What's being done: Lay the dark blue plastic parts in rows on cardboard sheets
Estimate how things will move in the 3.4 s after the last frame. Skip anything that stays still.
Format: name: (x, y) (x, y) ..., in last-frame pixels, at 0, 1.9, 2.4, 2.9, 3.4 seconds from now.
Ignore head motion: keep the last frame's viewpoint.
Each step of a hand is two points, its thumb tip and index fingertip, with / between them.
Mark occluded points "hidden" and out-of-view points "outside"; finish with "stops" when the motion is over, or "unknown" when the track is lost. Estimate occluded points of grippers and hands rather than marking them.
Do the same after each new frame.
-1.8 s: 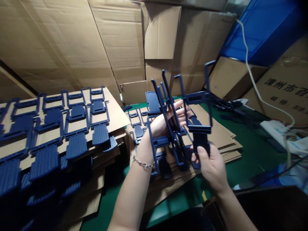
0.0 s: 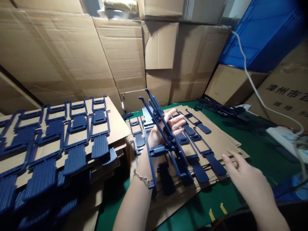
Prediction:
bunch of dark blue plastic parts: (166, 141) (179, 144) (208, 143) hidden hidden
left hand: (166, 114)/(171, 109) (183, 135)/(188, 134) (208, 150)/(210, 133) unknown
right hand: (220, 156)/(223, 154) (197, 163)/(200, 137) (202, 146)/(194, 143) unknown

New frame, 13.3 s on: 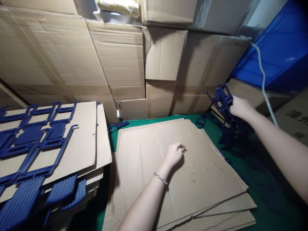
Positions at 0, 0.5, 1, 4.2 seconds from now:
bundle of dark blue plastic frames: (226, 109) (178, 116) (189, 139) hidden
left hand: (179, 150)/(186, 149) (180, 141)/(180, 140) (180, 154)/(180, 150) unknown
right hand: (228, 106)/(225, 101) (177, 108)/(176, 108) (186, 126)/(186, 128) (154, 135)/(157, 125)

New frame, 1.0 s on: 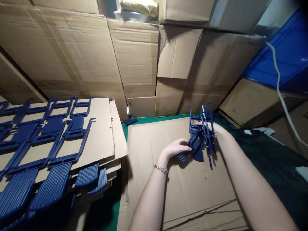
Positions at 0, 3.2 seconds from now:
right hand: (195, 123)/(195, 125) (166, 130)/(168, 121)

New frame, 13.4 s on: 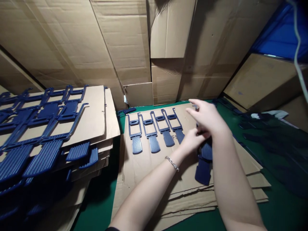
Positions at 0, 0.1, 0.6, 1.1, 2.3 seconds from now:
bundle of dark blue plastic frames: (205, 151) (204, 141) (190, 128) hidden hidden
dark blue plastic part: hidden hidden hidden (234, 94) (190, 124)
dark blue plastic part: hidden hidden hidden (194, 141) (174, 141)
left hand: (208, 133)/(211, 130) (204, 126)/(205, 125) (189, 117)/(184, 119) (200, 129)/(199, 123) (170, 113)/(172, 121)
right hand: (187, 109)/(188, 100) (197, 103)/(197, 97) (185, 112)/(184, 113) (236, 99)/(228, 101) (184, 110)/(189, 119)

